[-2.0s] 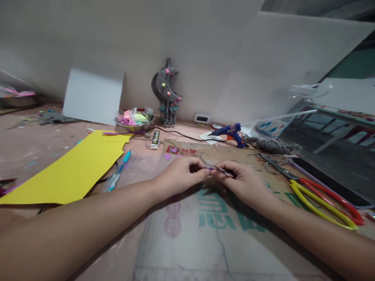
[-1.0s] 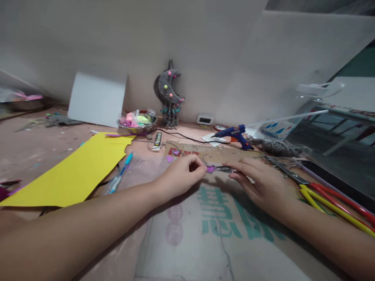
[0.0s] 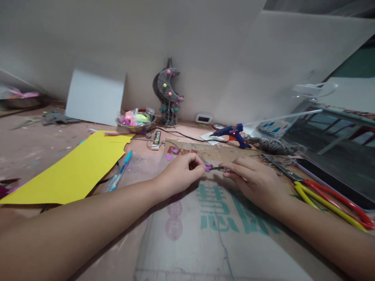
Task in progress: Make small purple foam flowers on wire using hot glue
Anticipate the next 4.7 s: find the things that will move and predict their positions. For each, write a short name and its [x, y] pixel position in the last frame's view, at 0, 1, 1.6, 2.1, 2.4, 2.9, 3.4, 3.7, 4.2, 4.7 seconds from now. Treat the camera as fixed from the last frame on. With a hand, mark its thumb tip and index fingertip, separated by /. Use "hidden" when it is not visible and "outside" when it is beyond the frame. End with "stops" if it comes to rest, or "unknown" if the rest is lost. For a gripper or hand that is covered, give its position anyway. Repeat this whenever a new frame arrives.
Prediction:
purple foam petal: [208, 168] hidden [210, 188] [208, 181] [207, 178] [208, 161] [204, 157] [208, 161] [206, 161] [201, 154]
small metal thread snips: [222, 169] [212, 166] [182, 144] stops
gray yarn scrap: [204, 160] [201, 169] [203, 166] [204, 163] [205, 164] [208, 167] [211, 169] [210, 169] [207, 168] [209, 164]
left hand: [205, 166]/[203, 171] [208, 156]/[212, 162] [202, 161]/[208, 163] [200, 157]/[205, 156] [200, 157]/[204, 157] [206, 159]/[206, 165] [203, 155]/[203, 159] [206, 160]/[207, 165] [204, 158]/[202, 165] [200, 151]/[200, 158]
right hand: [227, 173]/[220, 167] [208, 168]/[206, 165] [193, 139]/[189, 135] [211, 192]/[204, 188] [214, 182]/[206, 182] [212, 155]/[213, 160] [216, 169]/[218, 175] [210, 162]/[207, 155] [234, 136]/[236, 151] [218, 165]/[218, 167]

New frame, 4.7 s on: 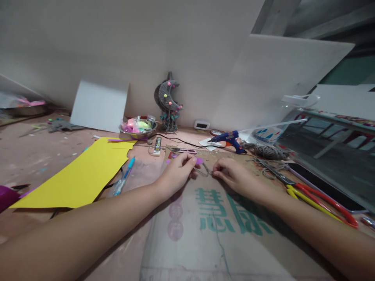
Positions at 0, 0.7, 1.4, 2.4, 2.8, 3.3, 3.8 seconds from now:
purple foam petal: [199, 161] [205, 165] [207, 170] [202, 164] [205, 166] stops
long gray yarn strand: [235, 169] [235, 169] hidden [223, 177] [218, 178] [222, 174] [226, 170]
gray yarn scrap: [207, 169] [251, 139] hidden [271, 175] [271, 175] [271, 175] hidden
left hand: [199, 158]/[198, 164] [202, 161]/[200, 170] [208, 166]/[204, 172] [201, 159]/[200, 165] [204, 161]/[204, 167] [203, 164]/[205, 167] [202, 163]/[201, 169]
right hand: [215, 171]/[216, 173] [259, 132]/[256, 130] [217, 172]/[212, 159] [224, 176]/[220, 178] [217, 179]/[213, 180] [213, 168]/[210, 168] [227, 149]/[230, 154]

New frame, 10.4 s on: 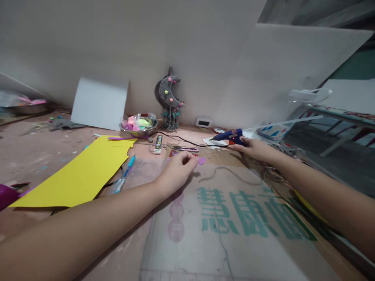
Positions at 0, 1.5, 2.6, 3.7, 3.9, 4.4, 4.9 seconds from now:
purple foam petal: [202, 161] [206, 164] [205, 165] [208, 169] stops
left hand: [198, 158]/[196, 165] [202, 161]/[199, 167] [202, 163]/[200, 170] [207, 170]/[205, 175] [205, 172]/[206, 175] [208, 170]/[207, 175] [206, 167]/[205, 173]
right hand: [232, 145]/[236, 143] [216, 169]/[210, 170] [215, 169]/[206, 166] [212, 166]/[214, 173] [213, 165]/[215, 173] stops

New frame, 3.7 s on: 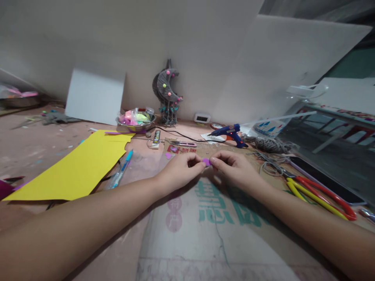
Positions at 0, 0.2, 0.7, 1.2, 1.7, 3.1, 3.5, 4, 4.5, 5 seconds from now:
purple foam petal: [174, 150] [174, 150] [174, 150] [174, 150] [174, 150] hidden [187, 159] [209, 166] [207, 160] [208, 162]
left hand: [205, 164]/[203, 169] [203, 166]/[204, 169] [206, 163]/[205, 168] [204, 161]/[203, 167] [205, 163]/[204, 168] [207, 165]/[207, 163] [203, 155]/[204, 157] [208, 166]/[204, 172] [206, 161]/[202, 167] [206, 163]/[201, 169]

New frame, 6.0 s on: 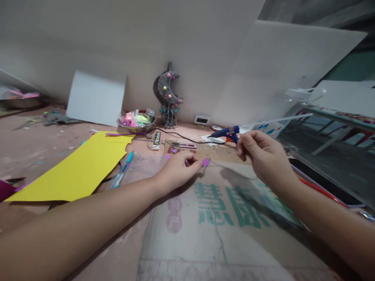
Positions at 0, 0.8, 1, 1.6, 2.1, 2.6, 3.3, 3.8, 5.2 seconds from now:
small metal thread snips: [185, 146] [180, 144] [183, 140] [228, 148] hidden hidden hidden [223, 158] [216, 167]
right hand: [240, 137]/[239, 146] [186, 146]/[182, 144] [189, 140]/[186, 142] [233, 150]/[226, 147] [202, 133]/[205, 135] [202, 151]/[199, 141] [170, 116]/[171, 110] [226, 163]/[219, 155] [219, 175]/[214, 164]

